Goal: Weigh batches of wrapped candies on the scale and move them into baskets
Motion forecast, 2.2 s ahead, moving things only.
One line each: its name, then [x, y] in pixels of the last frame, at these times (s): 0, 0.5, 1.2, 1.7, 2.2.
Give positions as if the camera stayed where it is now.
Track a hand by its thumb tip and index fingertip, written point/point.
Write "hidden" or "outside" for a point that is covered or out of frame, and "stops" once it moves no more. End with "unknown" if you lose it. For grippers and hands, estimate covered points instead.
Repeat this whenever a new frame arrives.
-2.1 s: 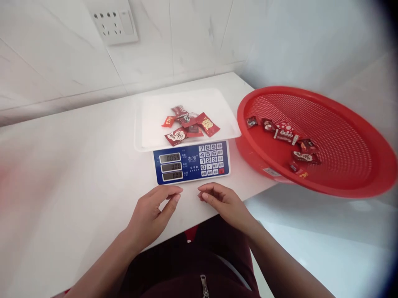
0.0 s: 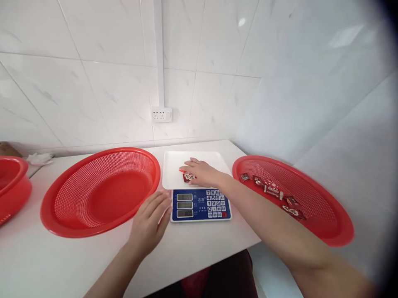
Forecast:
dark red and orange wrapped candies: [188, 176] [156, 181] [95, 191] stops
red-and-white and small dark wrapped candies: [196, 167] [196, 167] [196, 167] [192, 162] [111, 194]
left hand: [166, 209]/[171, 200] [163, 220]/[170, 217] [155, 217]/[161, 212] [156, 214]/[157, 202] [158, 213]/[158, 203]
right hand: [190, 184]/[180, 170] [188, 172]/[179, 172] [183, 161]/[181, 152] [195, 166]/[188, 163] [177, 158]/[175, 148]

